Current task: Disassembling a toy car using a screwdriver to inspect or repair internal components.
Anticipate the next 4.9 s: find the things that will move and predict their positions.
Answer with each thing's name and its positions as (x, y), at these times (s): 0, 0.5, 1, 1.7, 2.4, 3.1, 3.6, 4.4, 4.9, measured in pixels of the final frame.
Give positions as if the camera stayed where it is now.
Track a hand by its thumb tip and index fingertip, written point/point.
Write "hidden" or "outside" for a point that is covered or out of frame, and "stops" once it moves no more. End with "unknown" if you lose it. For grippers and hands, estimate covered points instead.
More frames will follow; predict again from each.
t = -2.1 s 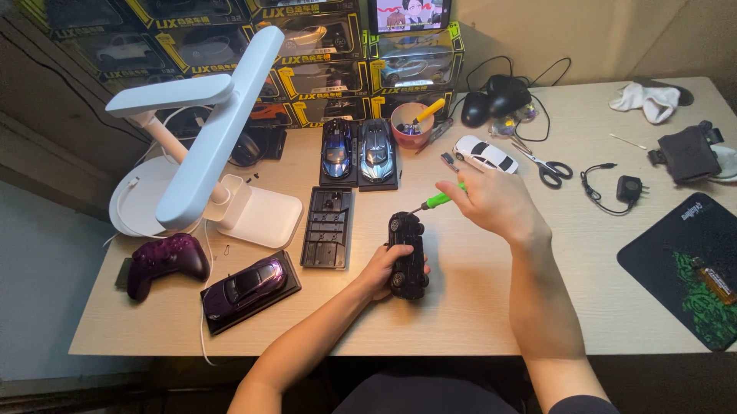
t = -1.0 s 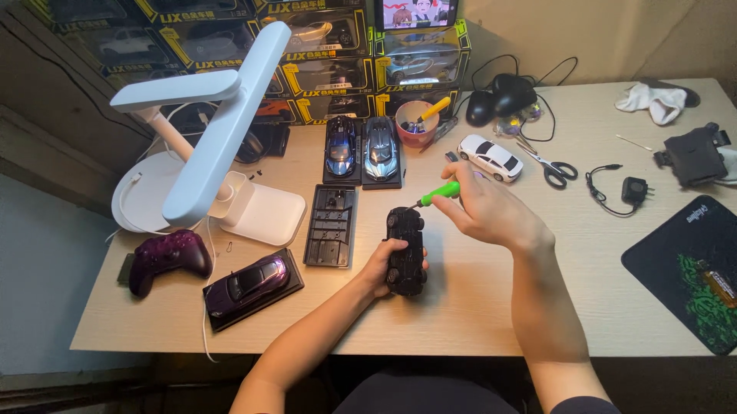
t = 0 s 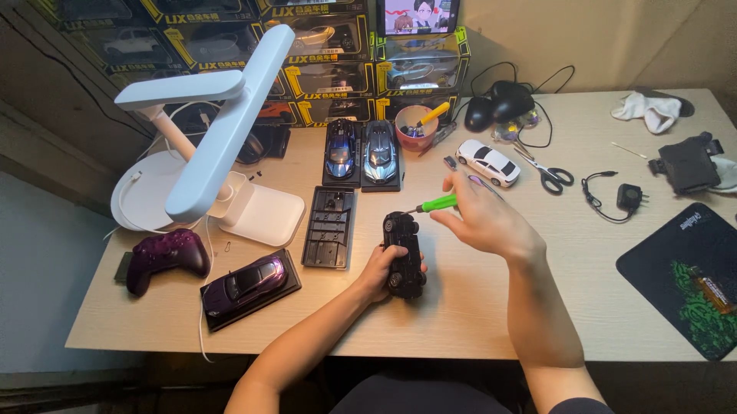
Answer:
black toy car: (403, 254) (402, 253) (390, 241) (377, 225) (378, 228) (378, 231) (375, 229) stops
green-handled screwdriver: (439, 204) (435, 207) (452, 193) (420, 232) (423, 244) (417, 246) (410, 239) stops
left hand: (409, 251)/(411, 249) (408, 253)/(410, 251) (378, 222)/(406, 232) (360, 213)/(389, 214) (370, 220)/(382, 216) (372, 224)/(378, 223) (367, 222)/(388, 221) (364, 218)/(388, 218) (367, 219)/(374, 217)
right hand: (436, 215)/(447, 192) (437, 197)/(458, 211) (462, 198)/(462, 189) (429, 228)/(424, 222) (422, 241)/(442, 238) (413, 237)/(439, 232) (407, 232)/(418, 222) (403, 240)/(428, 229) (414, 236)/(420, 225)

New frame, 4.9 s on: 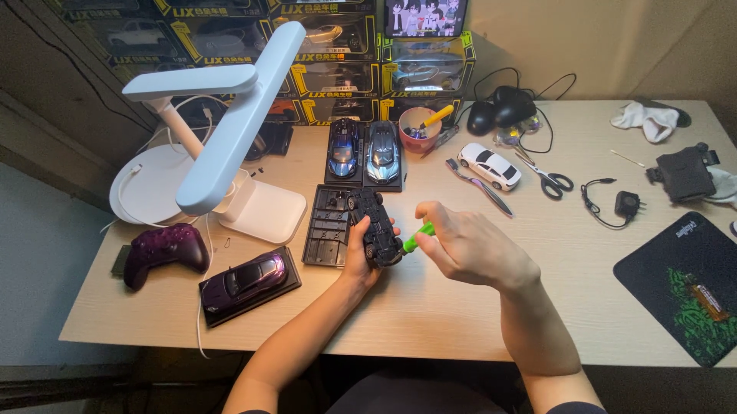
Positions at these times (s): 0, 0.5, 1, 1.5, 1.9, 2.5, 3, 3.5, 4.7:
left hand: (370, 218)/(376, 217) (364, 216)/(391, 217) (370, 218)/(376, 216) (370, 219)/(377, 218) (370, 220)/(381, 219) (367, 217)/(393, 220) (364, 214)/(392, 218) (367, 218)/(387, 219) (369, 217)/(379, 218)
right hand: (419, 236)/(426, 225) (418, 238)/(431, 229) (411, 242)/(427, 226) (423, 251)/(439, 241) (424, 254)/(437, 242) (416, 236)/(445, 230) (422, 240)/(433, 231) (407, 241)/(432, 235) (418, 253)/(432, 242)

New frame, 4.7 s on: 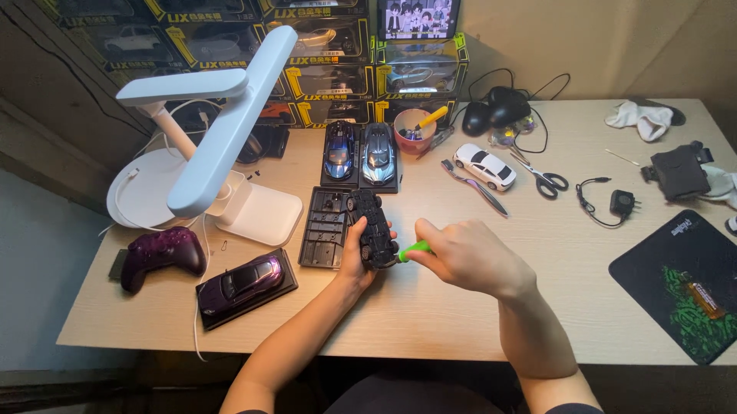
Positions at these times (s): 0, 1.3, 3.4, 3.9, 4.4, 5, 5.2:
black toy car: (372, 229) (375, 232) (381, 233) (382, 235) (374, 235) (225, 295) (237, 294)
green-handled screwdriver: (412, 251) (415, 253) (439, 193) stops
left hand: (365, 219)/(375, 220) (368, 222)/(380, 222) (366, 217)/(396, 222) (367, 218)/(397, 223) (360, 221)/(391, 222) (187, 294)/(241, 271) (198, 294)/(253, 272)

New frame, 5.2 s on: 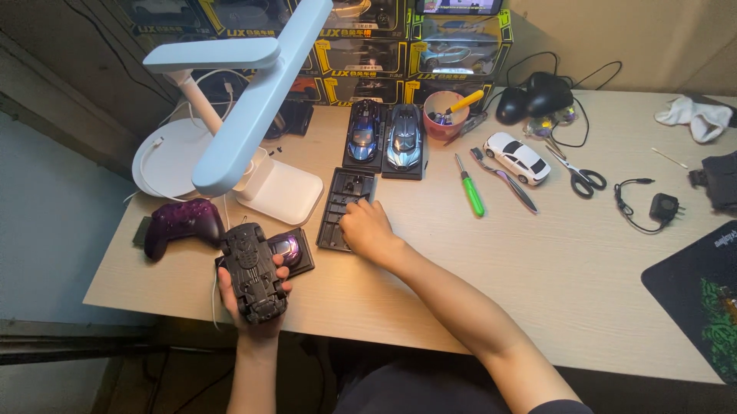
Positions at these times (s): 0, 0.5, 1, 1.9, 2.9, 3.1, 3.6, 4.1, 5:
black toy car: (253, 273) (288, 267) (418, 217) (411, 212) stops
left hand: (215, 269)/(269, 252) (255, 256)/(305, 249) (395, 199)/(427, 206) (386, 193)/(428, 209) (395, 195)/(429, 209) (394, 194)/(430, 211) (393, 195)/(430, 214) (391, 195)/(430, 212) (386, 192)/(423, 204)
right hand: (346, 232)/(349, 229) (347, 228)/(347, 223) (450, 184)/(449, 182) (427, 207)/(426, 204) (429, 211)/(428, 210) (430, 210)/(428, 211) (429, 211)/(430, 208) (426, 213)/(429, 208) (466, 207)/(488, 202)

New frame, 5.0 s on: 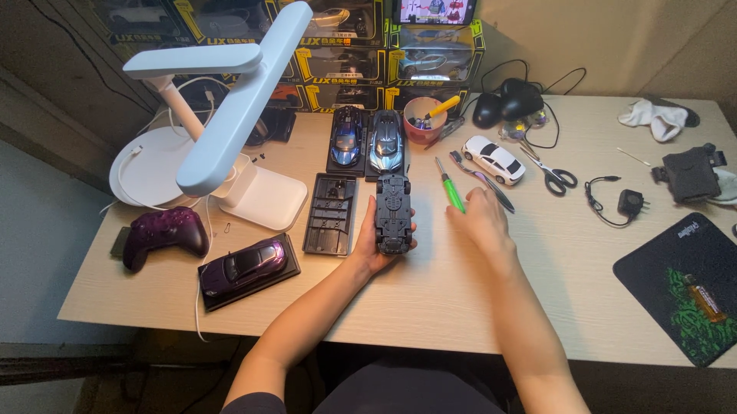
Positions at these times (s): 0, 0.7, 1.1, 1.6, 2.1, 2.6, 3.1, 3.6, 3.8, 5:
green-handled screwdriver: (450, 190) (476, 178) (450, 192) (445, 193) (439, 192) (438, 190) (438, 194) (441, 196) (440, 192) (443, 198)
right hand: (449, 208)/(469, 202) (492, 169)/(501, 159) (464, 184)/(469, 174) (456, 186)/(460, 177) (443, 186)/(447, 177) (449, 171)/(458, 171) (439, 171)/(463, 181) (440, 177)/(469, 184) (445, 180)/(460, 178) (442, 182)/(466, 185)

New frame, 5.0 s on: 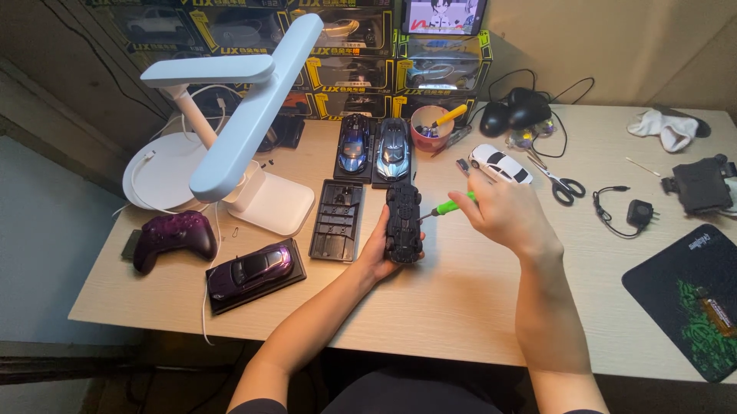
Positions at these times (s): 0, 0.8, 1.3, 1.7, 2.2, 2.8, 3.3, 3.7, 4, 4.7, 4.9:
right hand: (449, 190)/(472, 193) (451, 182)/(477, 192) (457, 185)/(472, 189) (454, 183)/(473, 190) (450, 185)/(466, 178) (450, 184)/(476, 193) (450, 188)/(475, 192) (451, 197)/(464, 187) (453, 198)/(467, 189) (451, 201)/(469, 196) (449, 197)/(476, 197)

